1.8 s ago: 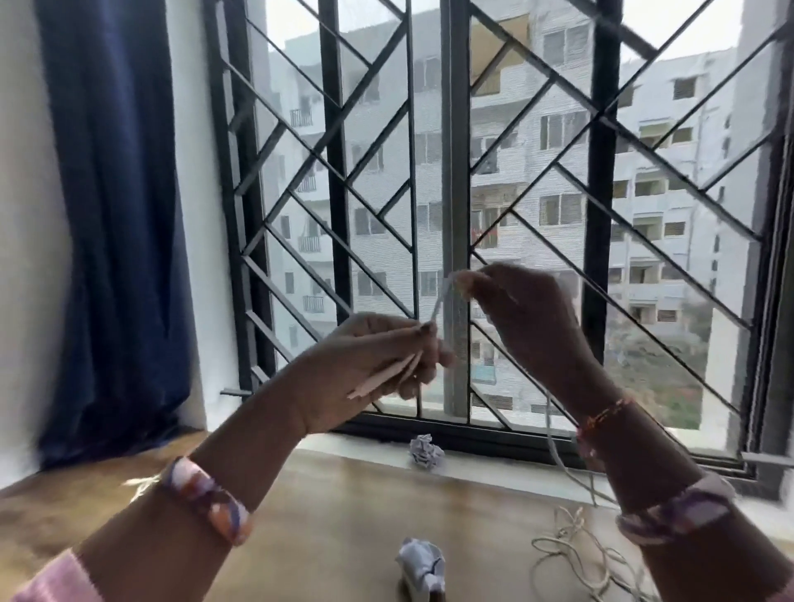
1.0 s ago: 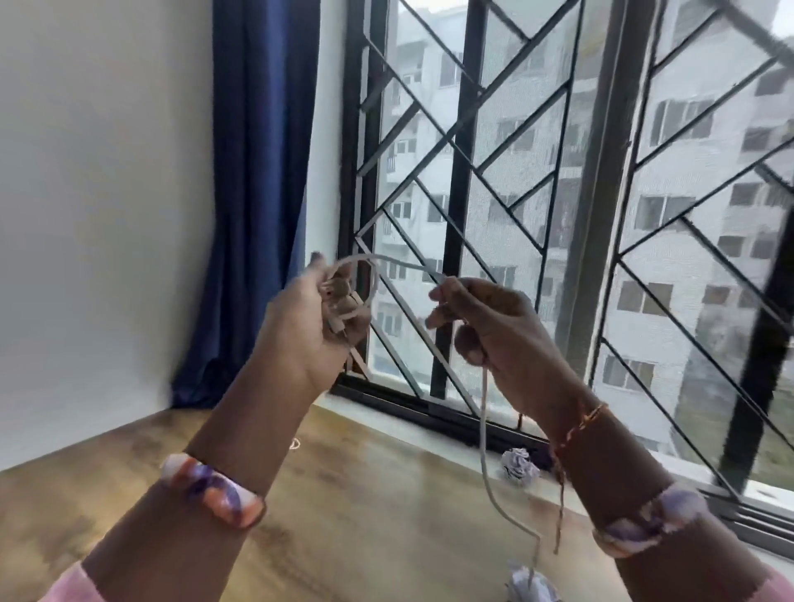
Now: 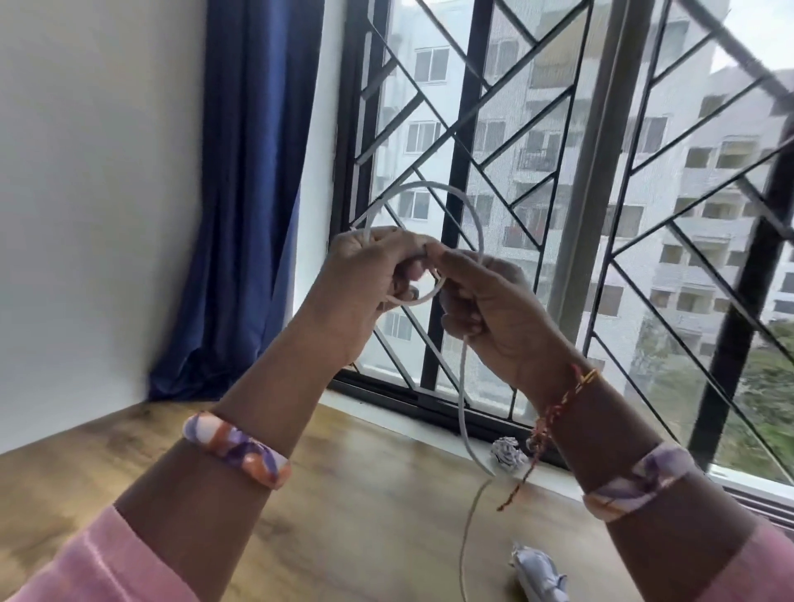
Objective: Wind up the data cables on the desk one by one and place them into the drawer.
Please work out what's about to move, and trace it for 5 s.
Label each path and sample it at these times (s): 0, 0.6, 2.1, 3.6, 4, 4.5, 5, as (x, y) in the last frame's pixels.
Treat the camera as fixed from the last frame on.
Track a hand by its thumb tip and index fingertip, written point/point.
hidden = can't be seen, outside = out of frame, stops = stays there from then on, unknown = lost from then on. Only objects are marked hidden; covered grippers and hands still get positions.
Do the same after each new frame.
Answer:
white data cable: (428, 248) (376, 248) (465, 264) (462, 276) (467, 253) (390, 286) (458, 220)
left hand: (423, 242)/(440, 250) (332, 218)/(346, 232) (459, 236)/(490, 286) (441, 275)/(449, 295) (459, 198)/(478, 219) (339, 203)/(352, 223) (435, 145)/(469, 180)
right hand: (433, 259)/(429, 277) (401, 253)/(390, 276) (527, 164)/(508, 198) (486, 261)/(471, 263) (488, 241)/(476, 256) (447, 303)/(432, 314) (469, 265)/(469, 295)

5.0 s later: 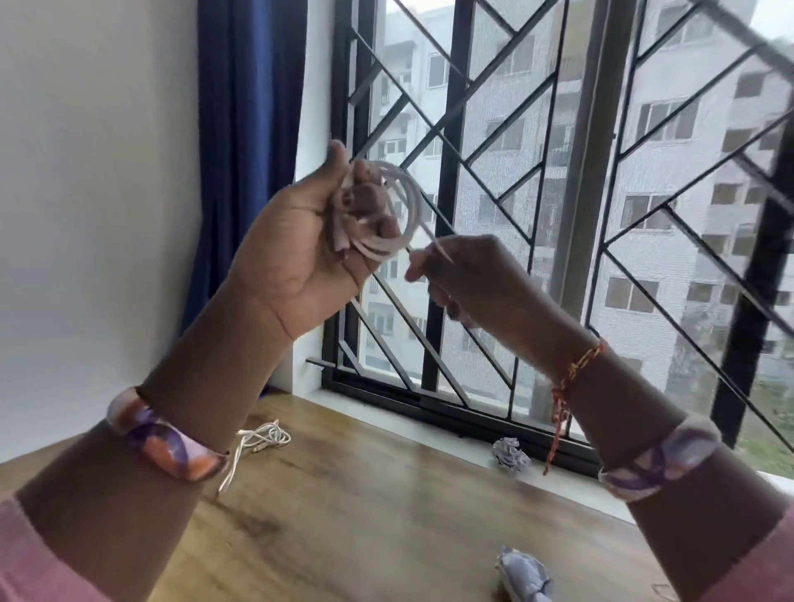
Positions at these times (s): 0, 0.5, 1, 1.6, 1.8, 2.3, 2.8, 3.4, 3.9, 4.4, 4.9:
white data cable: (382, 211) (364, 274) (385, 257) (418, 267) (437, 296) (431, 318) (460, 285) (428, 289) (423, 307) (433, 300) (419, 293)
left hand: (345, 137)/(370, 169) (347, 278)/(350, 303) (353, 199)/(385, 247) (398, 201)/(425, 228) (468, 239)/(461, 291) (453, 247)/(470, 277) (470, 276)/(468, 278) (405, 264)/(399, 252) (417, 280)/(401, 298) (436, 293)/(422, 302) (419, 284)/(406, 289)
right hand: (410, 256)/(410, 287) (407, 247)/(405, 264) (409, 293)/(406, 296) (441, 356)/(444, 345) (433, 305)/(437, 310) (402, 282)/(410, 261) (454, 202)/(460, 228) (414, 238)/(404, 274) (411, 324)/(400, 317) (434, 322)/(431, 305) (422, 306)/(419, 295)

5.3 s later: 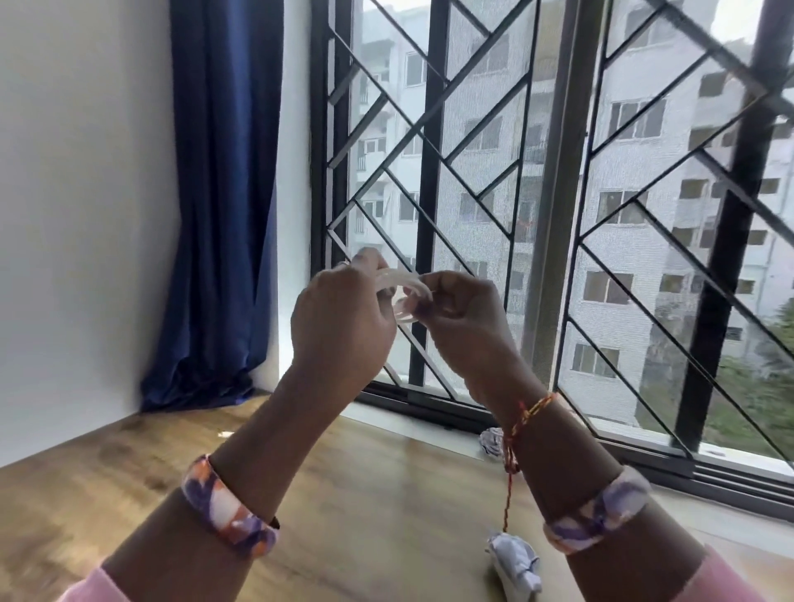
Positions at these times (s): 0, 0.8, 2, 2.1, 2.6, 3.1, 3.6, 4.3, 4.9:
white data cable: (402, 292) (404, 326) (411, 365) (425, 364) (426, 359) (391, 374) (347, 381) (420, 448) outside
left hand: (383, 276)/(385, 261) (414, 319)/(403, 319) (417, 327)/(432, 351) (437, 330)/(441, 364) (420, 348)/(416, 328) (370, 372)/(368, 354) (351, 359)/(350, 349) (407, 421)/(421, 411) outside
right hand: (403, 305)/(397, 297) (409, 336)/(405, 329) (410, 364)/(407, 338) (422, 338)/(421, 327) (434, 306)/(431, 333) (386, 349)/(373, 356) (346, 375)/(347, 376) (421, 417)/(415, 423) outside

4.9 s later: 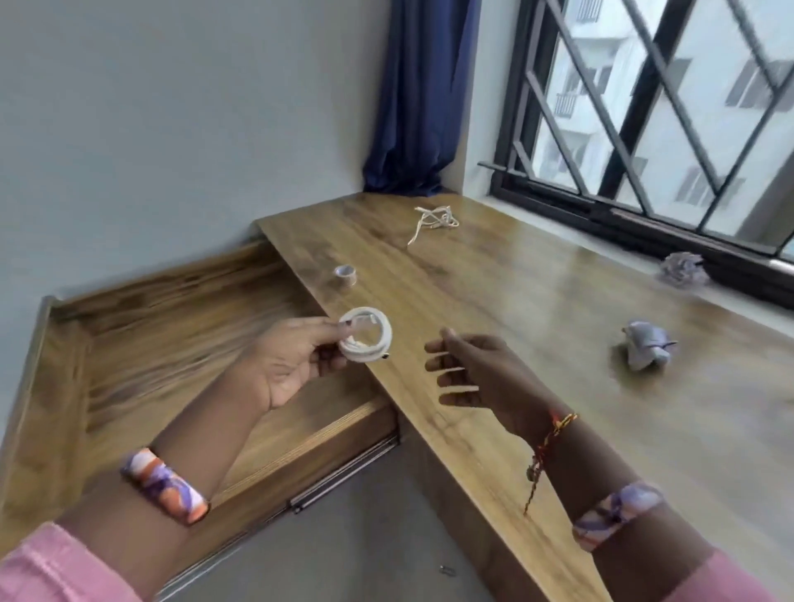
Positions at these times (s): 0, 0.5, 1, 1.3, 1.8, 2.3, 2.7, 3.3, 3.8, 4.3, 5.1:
white data cable: (365, 334) (339, 405) (353, 406) (342, 378) hidden hidden hidden hidden hidden hidden hidden
white data cable: (434, 218) (434, 218) (434, 218) (434, 218) (434, 218) (479, 197) (526, 147) (784, 104) outside outside outside
left hand: (358, 332)/(359, 332) (341, 409)/(326, 402) (344, 402)/(342, 397) (361, 328)/(368, 329) (432, 236)/(431, 231) (444, 158)/(459, 157) (406, 74)/(425, 46) (607, 124)/(622, 122) outside outside outside
right hand: (446, 329)/(424, 351) (413, 358)/(419, 375) (410, 362)/(417, 381) (406, 327)/(413, 350) (458, 260)/(450, 272) (492, 232)/(518, 201) (554, 139)/(539, 167) unknown

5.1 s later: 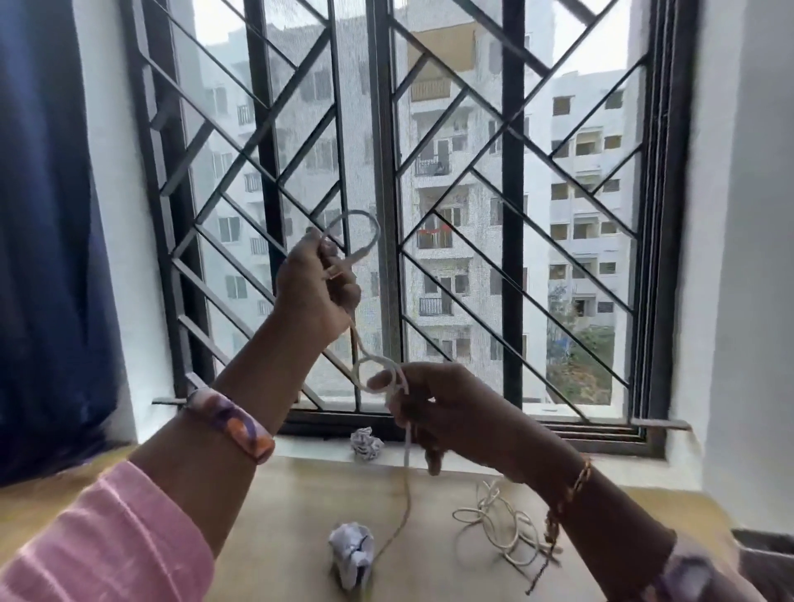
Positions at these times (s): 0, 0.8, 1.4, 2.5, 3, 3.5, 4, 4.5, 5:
white data cable: (368, 354) (361, 327) (380, 344) (328, 267) (311, 263) (249, 237) (208, 300) (237, 287) (168, 297)
left hand: (322, 230)/(329, 249) (329, 242)/(354, 290) (400, 302)/(398, 355) (289, 219)/(272, 262) (232, 174)/(249, 201) (154, 162)/(156, 200) (94, 242)/(102, 237) (114, 219)/(123, 258) (16, 228)/(27, 230)
right hand: (390, 407)/(369, 395) (365, 303)/(412, 254) (366, 312)/(363, 283) (412, 231)/(425, 273) (381, 279)/(368, 281) (320, 228)/(327, 254) (231, 320)/(270, 328) (252, 246)/(288, 265) (207, 342)/(214, 326)

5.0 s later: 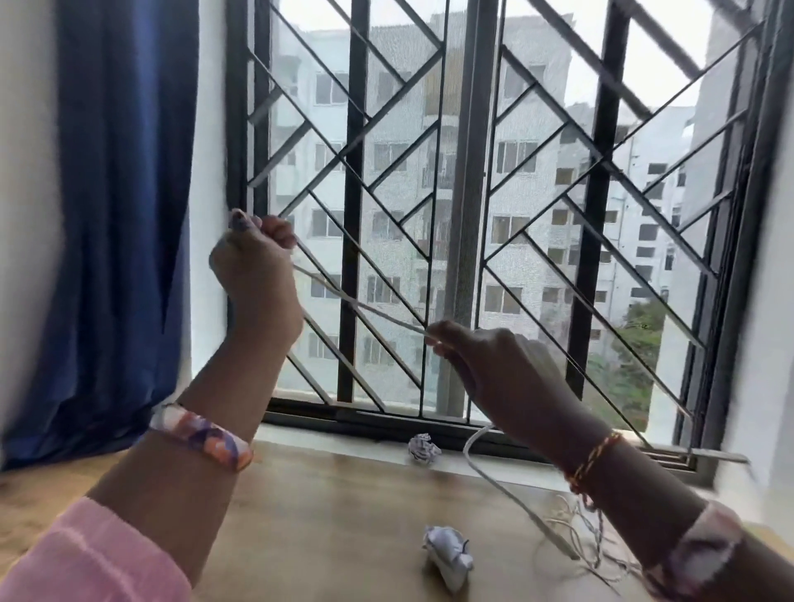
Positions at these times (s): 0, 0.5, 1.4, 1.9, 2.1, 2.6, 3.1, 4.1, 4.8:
white data cable: (341, 295) (366, 372) (336, 355) (175, 234) (222, 320) (382, 305) (462, 266) (468, 312) (456, 315)
left hand: (241, 218)/(267, 223) (378, 354)/(364, 412) (318, 343)/(303, 379) (147, 177)/(194, 195) (248, 300)/(247, 339) (399, 226)/(390, 308) (516, 241)/(507, 284) (486, 296)/(479, 302) (453, 284)/(432, 274)
right hand: (432, 345)/(423, 329) (456, 306)/(465, 328) (415, 288)/(437, 297) (218, 371)/(265, 391) (267, 373)/(309, 383) (388, 247)/(368, 259) (481, 216)/(468, 219) (485, 260)/(480, 266) (463, 269)/(434, 281)

